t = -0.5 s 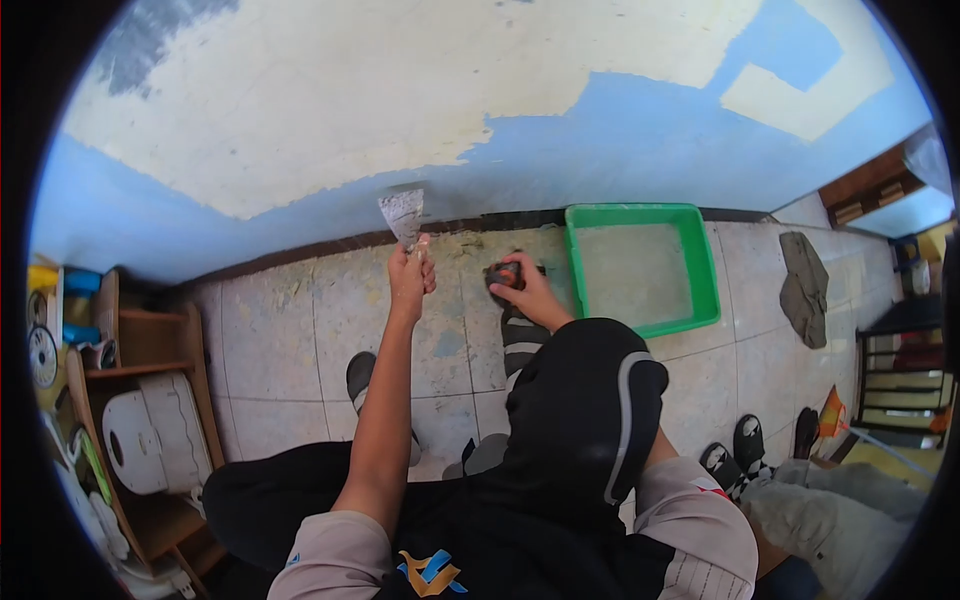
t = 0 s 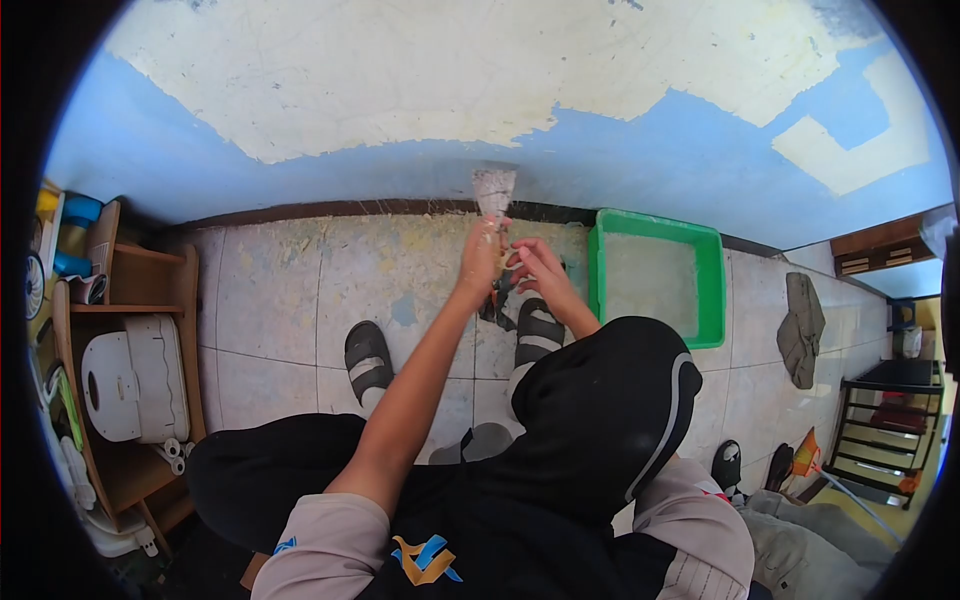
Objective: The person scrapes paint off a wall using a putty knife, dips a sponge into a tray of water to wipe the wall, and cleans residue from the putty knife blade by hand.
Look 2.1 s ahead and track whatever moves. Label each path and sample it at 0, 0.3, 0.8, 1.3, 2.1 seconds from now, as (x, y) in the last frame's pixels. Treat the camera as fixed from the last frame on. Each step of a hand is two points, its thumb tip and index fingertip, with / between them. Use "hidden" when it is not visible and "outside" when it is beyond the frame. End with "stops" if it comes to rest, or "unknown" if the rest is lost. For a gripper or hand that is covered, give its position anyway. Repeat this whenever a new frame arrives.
metal putty knife: (494, 204) (531, 208) (543, 183) (539, 177) (534, 174)
left hand: (494, 218)/(510, 224) (534, 222)/(543, 224) (536, 173)/(535, 192) (530, 170)/(521, 195) (523, 165)/(528, 182)
right hand: (522, 250)/(514, 251) (543, 240)/(530, 243) (542, 209)/(531, 218) (531, 198)/(517, 207) (524, 191)/(519, 198)

